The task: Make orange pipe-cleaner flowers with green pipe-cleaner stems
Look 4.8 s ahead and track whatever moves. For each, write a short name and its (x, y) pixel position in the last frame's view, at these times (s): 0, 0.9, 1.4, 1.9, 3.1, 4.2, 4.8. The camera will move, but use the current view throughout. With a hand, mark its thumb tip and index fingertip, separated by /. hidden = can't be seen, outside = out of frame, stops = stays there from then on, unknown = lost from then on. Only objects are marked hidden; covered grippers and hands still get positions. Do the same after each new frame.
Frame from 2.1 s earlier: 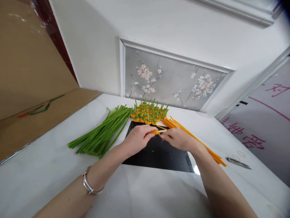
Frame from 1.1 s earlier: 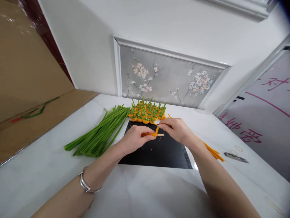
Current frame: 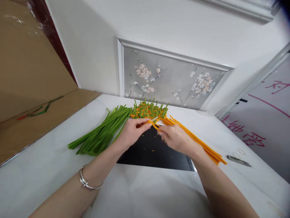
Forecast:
orange pipe cleaner: (152, 124) (156, 134) (157, 136) (153, 129) (158, 134) (159, 130) (157, 132)
thin wooden stick: (155, 121) (162, 135) (164, 136) (158, 127) (163, 134) (165, 128) (165, 128)
left hand: (152, 125)/(153, 121) (157, 136)/(159, 134) (159, 137)/(162, 134) (154, 131)/(157, 126) (158, 135)/(160, 134) (158, 135)/(165, 127) (159, 137)/(166, 128)
right hand: (161, 133)/(162, 138) (162, 125)/(164, 129) (163, 131)/(169, 138) (163, 138)/(168, 144) (165, 124)/(164, 126) (163, 135)/(165, 141) (162, 134)/(160, 125)

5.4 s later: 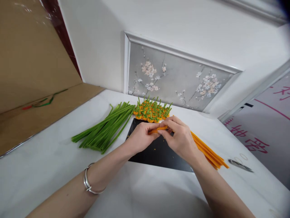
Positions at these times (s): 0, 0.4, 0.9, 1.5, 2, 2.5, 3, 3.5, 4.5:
left hand: (162, 134)/(169, 126) (160, 133)/(161, 119) (156, 130)/(158, 115) (157, 129)/(156, 114) (158, 130)/(158, 115) (156, 130)/(159, 116) (162, 132)/(163, 119) (161, 129)/(163, 129) (164, 134)/(164, 132)
right hand: (162, 129)/(159, 128) (161, 130)/(157, 130) (160, 129)/(157, 131) (162, 130)/(157, 124) (162, 129)/(157, 126) (161, 130)/(157, 127) (166, 133)/(160, 125) (166, 128)/(165, 133) (167, 122)/(167, 126)

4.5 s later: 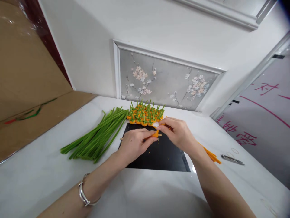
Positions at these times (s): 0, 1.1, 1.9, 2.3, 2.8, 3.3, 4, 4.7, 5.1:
orange pipe cleaner: (155, 134) (151, 128) (155, 133) (155, 133) (153, 128) stops
thin wooden stick: (159, 135) hidden (159, 133) (159, 133) (119, 143) (118, 142) (116, 141) hidden hidden
left hand: (156, 137)/(157, 136) (150, 130)/(152, 124) (156, 136)/(156, 133) (155, 135)/(157, 131) (150, 130)/(155, 125) (150, 130)/(155, 125) (151, 132)/(154, 127) (154, 132)/(151, 144) (154, 132)/(151, 142)
right hand: (159, 126)/(159, 129) (159, 135)/(160, 141) (158, 126)/(163, 134) (157, 126)/(164, 137) (156, 133)/(157, 140) (154, 130)/(159, 133) (155, 126)/(158, 135) (158, 131)/(155, 133) (157, 129)/(156, 134)

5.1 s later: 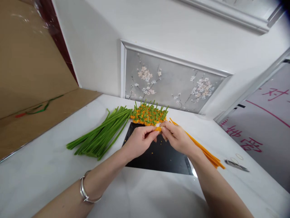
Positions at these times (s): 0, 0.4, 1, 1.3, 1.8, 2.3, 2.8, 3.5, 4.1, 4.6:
thin wooden stick: hidden hidden (163, 126) (162, 131) (160, 132) (161, 131) (159, 130) stops
left hand: (159, 132)/(155, 142) (158, 132)/(156, 141) (152, 133)/(153, 129) (152, 133)/(155, 130) (155, 136)/(157, 133) (155, 134)/(157, 129) (157, 135)/(157, 130) (153, 133)/(154, 126) stops
right hand: (162, 129)/(161, 134) (162, 130)/(162, 134) (169, 126)/(167, 128) (166, 130)/(165, 133) (163, 133)/(162, 135) (165, 131)/(163, 134) (167, 131)/(162, 129) stops

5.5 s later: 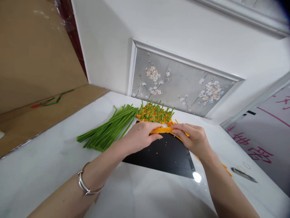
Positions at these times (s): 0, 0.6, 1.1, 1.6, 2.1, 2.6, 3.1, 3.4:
orange pipe cleaner: (161, 130) (161, 131) (161, 133) (160, 132) (156, 136) (151, 134) (153, 140) (152, 146)
thin wooden stick: (166, 130) (167, 131) (165, 133) (170, 130) (170, 130) (173, 129) (167, 133) hidden
left hand: (162, 135)/(163, 131) (162, 136)/(162, 132) (161, 137)/(162, 133) (163, 137)/(165, 131) (159, 137)/(159, 141) (157, 134)/(157, 138) (158, 142)/(159, 146) (159, 149)/(159, 147)
right hand: (175, 130)/(170, 130) (175, 131)/(170, 130) (167, 135)/(165, 135) (171, 134)/(167, 135) (174, 137)/(172, 140) (186, 141)/(183, 144) (181, 146)/(181, 148) (146, 130)/(143, 133)

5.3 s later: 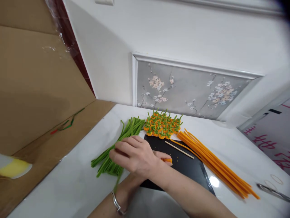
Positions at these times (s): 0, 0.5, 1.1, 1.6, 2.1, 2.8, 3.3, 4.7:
orange pipe cleaner: hidden (168, 161) (161, 150) (161, 148) (165, 153) (164, 152) (164, 151) (170, 151)
green pipe cleaner: hidden (114, 146) (206, 152) (206, 151) (202, 154) (202, 153) (203, 154) (197, 151)
right hand: (118, 155)/(115, 156) (118, 151)/(114, 152) (180, 141)/(171, 138) (188, 149)/(180, 146) (184, 153)/(174, 149) (183, 154)/(175, 149) (182, 154)/(175, 150) (191, 152)/(182, 147)

